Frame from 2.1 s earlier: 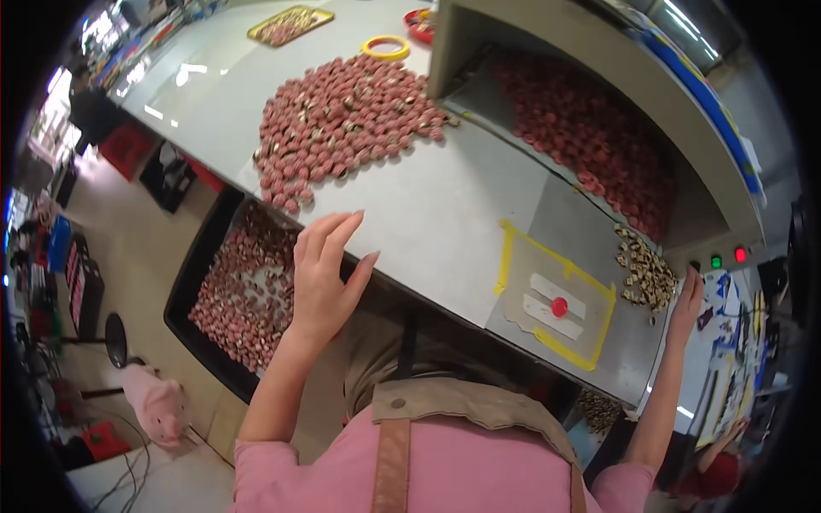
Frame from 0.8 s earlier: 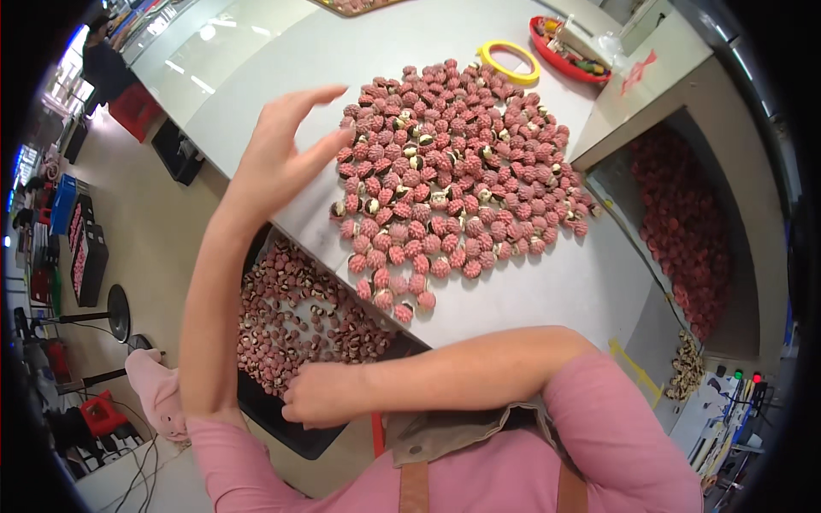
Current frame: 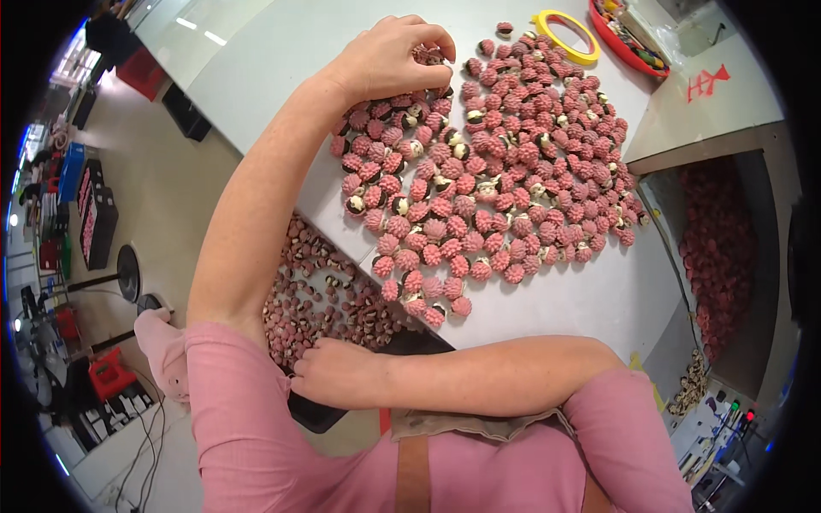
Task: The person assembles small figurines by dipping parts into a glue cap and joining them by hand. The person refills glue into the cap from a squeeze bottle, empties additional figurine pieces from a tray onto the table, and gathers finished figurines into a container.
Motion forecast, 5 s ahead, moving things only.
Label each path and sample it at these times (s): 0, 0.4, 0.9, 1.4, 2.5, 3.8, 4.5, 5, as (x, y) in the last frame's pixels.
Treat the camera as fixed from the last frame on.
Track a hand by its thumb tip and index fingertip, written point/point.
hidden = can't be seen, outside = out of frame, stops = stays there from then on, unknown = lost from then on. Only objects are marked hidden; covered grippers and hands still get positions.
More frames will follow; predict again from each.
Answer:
handful of pink figurines: (428, 59) (361, 115) (282, 212) hidden hidden hidden hidden hidden
handful of pink figurines: hidden hidden hidden (557, 54) (421, 112) hidden hidden hidden
handful of pink figurines: hidden hidden hidden hidden hidden (605, 107) (447, 120) (360, 207)
left hand: (449, 73)/(448, 57) (381, 129)/(376, 108) (310, 194)/(309, 177) (564, 69)/(562, 47) (440, 125)/(437, 107) (612, 126)/(612, 106) (461, 140)/(462, 121) (371, 219)/(374, 195)
right hand: (315, 388)/(314, 384) (321, 390)/(315, 385) (320, 387)/(321, 382) (295, 377)/(284, 370) (337, 383)/(326, 378) (306, 381)/(289, 369) (330, 382)/(324, 377) (334, 385)/(334, 375)

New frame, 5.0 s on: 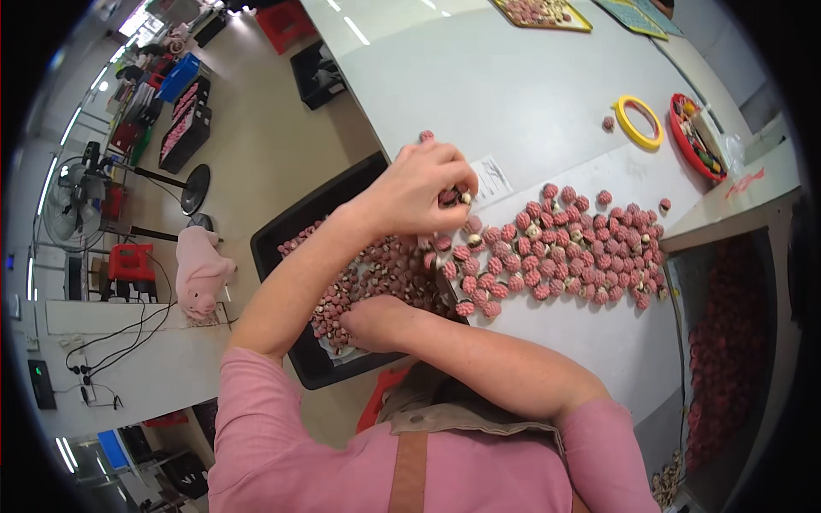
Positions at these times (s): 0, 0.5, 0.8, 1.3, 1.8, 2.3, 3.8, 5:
handful of pink figurines: hidden hidden hidden hidden (647, 195) (549, 179) hidden hidden
left hand: (457, 208)/(466, 193) (440, 169)/(441, 159) (453, 132)/(456, 126) (630, 149)/(642, 151) (645, 218)/(645, 213) (556, 199)/(560, 190) (472, 248)/(500, 235) (417, 287)/(418, 239)
right hand: (357, 338)/(360, 332) (359, 345)/(360, 335) (349, 346)/(344, 340) (324, 321)/(302, 303) (333, 331)/(322, 318) (359, 330)/(350, 322) (354, 324)/(341, 316) (365, 350)/(364, 349)

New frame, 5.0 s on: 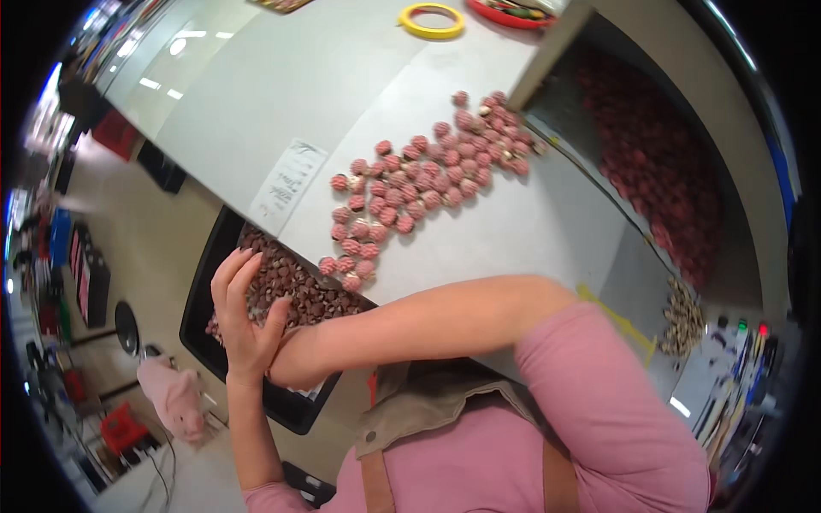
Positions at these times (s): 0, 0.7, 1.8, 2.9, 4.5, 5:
pile of pink figurines: (417, 180) (427, 159) (316, 98) stops
left hand: (288, 297)/(258, 257) (412, 268)/(388, 188) (340, 142)/(306, 95) (337, 143)/(305, 103) (515, 253)/(506, 206) (592, 260)/(619, 236)
right hand: (298, 378)/(299, 378) (473, 128)/(498, 112) (353, 82)/(372, 59) (438, 60)/(465, 62) unknown

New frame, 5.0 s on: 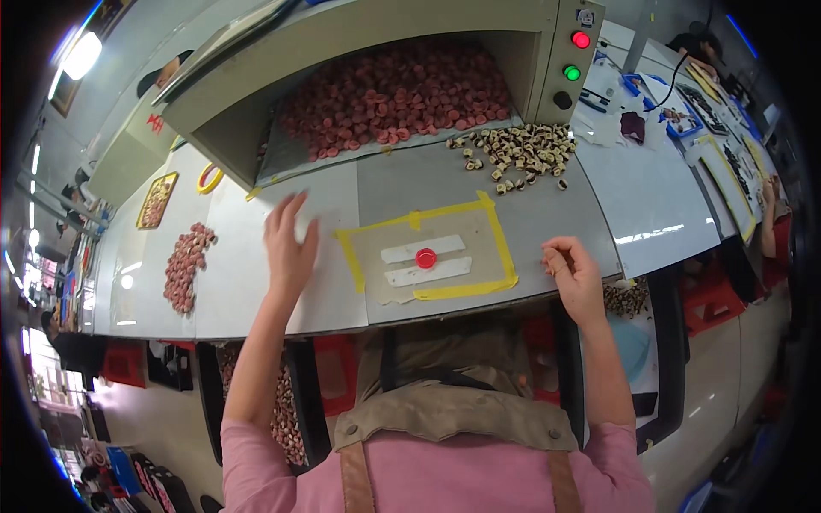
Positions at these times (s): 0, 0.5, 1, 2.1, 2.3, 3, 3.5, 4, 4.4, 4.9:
pink figurine cap piece: hidden hidden hidden (381, 258) (379, 254) (382, 257) (393, 260) (397, 260) (400, 264) (403, 268)
cream and brown figurine head: hidden hidden (504, 198) (455, 225) (453, 225) (424, 260) (426, 255) (429, 259) (406, 265) (409, 270)
left hand: (313, 222)/(304, 195) (372, 98)/(371, 87) (329, 118)/(329, 109) (362, 260)/(380, 241) (361, 257)/(378, 239) (373, 261)/(385, 244) (379, 262)/(392, 251) (385, 263)/(396, 252) (388, 266)/(400, 256) (395, 277)/(398, 257)
right hand: (548, 250)/(544, 248) (506, 194)/(503, 180) (498, 202)/(498, 189) (465, 226)/(459, 217) (464, 228)/(457, 217) (438, 267)/(429, 255) (436, 260)/(432, 247) (441, 262)/(435, 251) (417, 268)/(411, 255) (408, 280)/(411, 258)

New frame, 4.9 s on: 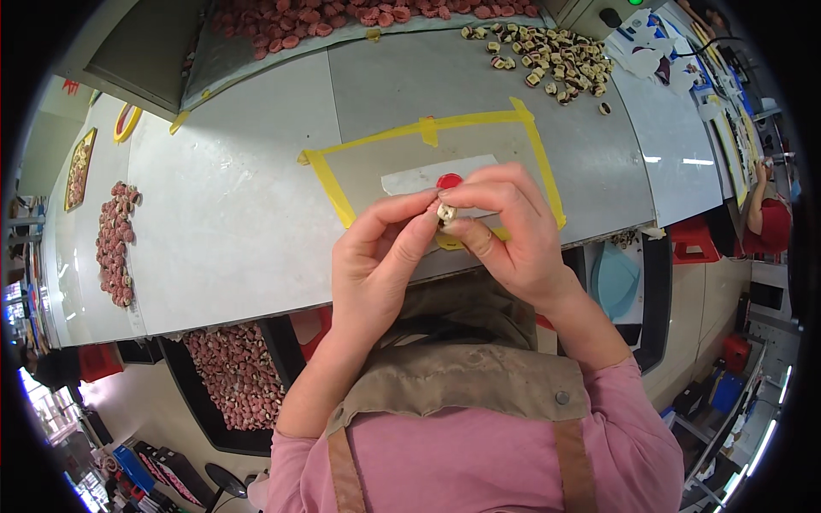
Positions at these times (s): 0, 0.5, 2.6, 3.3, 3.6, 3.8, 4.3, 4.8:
pink figurine cap piece: (437, 209) (440, 221) hidden (480, 237) (484, 237) (477, 237) (468, 223) (459, 209)
cream and brown figurine head: (446, 213) (449, 224) hidden (484, 238) (488, 238) (483, 236) (467, 226) (451, 216)
small white tissue: hidden hidden (528, 191) (513, 197) (522, 211) (510, 213) (504, 221) (522, 224)
left hand: (422, 224)/(423, 189) (450, 236)/(417, 162) (455, 233)/(451, 192) (487, 254)/(469, 188) (487, 251)/(460, 174) (484, 251)/(459, 178) (483, 250)/(458, 179) (439, 220)/(422, 164)
right hand: (448, 229)/(453, 195) (443, 243)/(443, 205) (546, 170)/(525, 157) (518, 200)/(515, 194) (523, 210)/(520, 200) (508, 215)/(508, 207) (516, 227)/(511, 212) (519, 239)/(516, 227)

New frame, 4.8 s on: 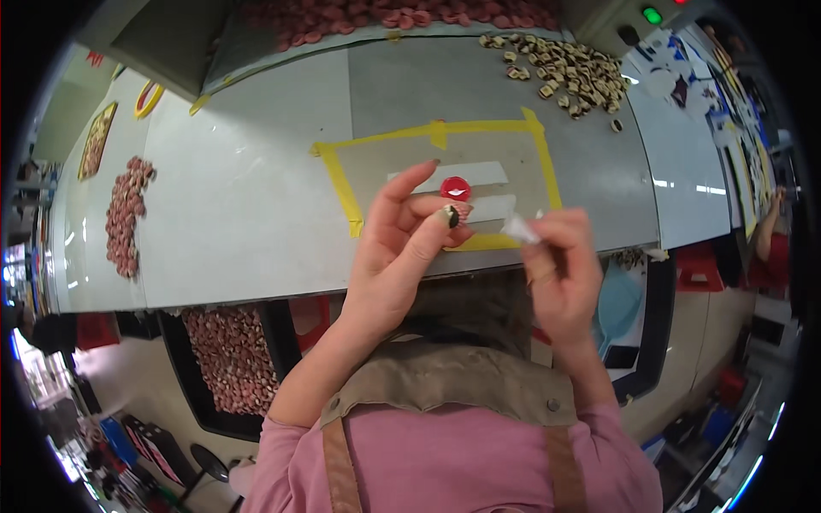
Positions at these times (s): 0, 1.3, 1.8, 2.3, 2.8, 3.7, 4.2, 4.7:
small white tissue: (520, 230) (606, 138) hidden hidden hidden (610, 126) stops
left hand: (439, 219)/(428, 165) (151, 171)/(145, 162) (186, 222)/(188, 214) unknown
right hand: (516, 245)/(513, 232) (621, 153)/(621, 140) (630, 157)/(634, 144) (629, 162)/(614, 146) (611, 149)/(613, 142) (612, 145)/(613, 134) (621, 156)/(624, 145) (636, 160)/(633, 151)

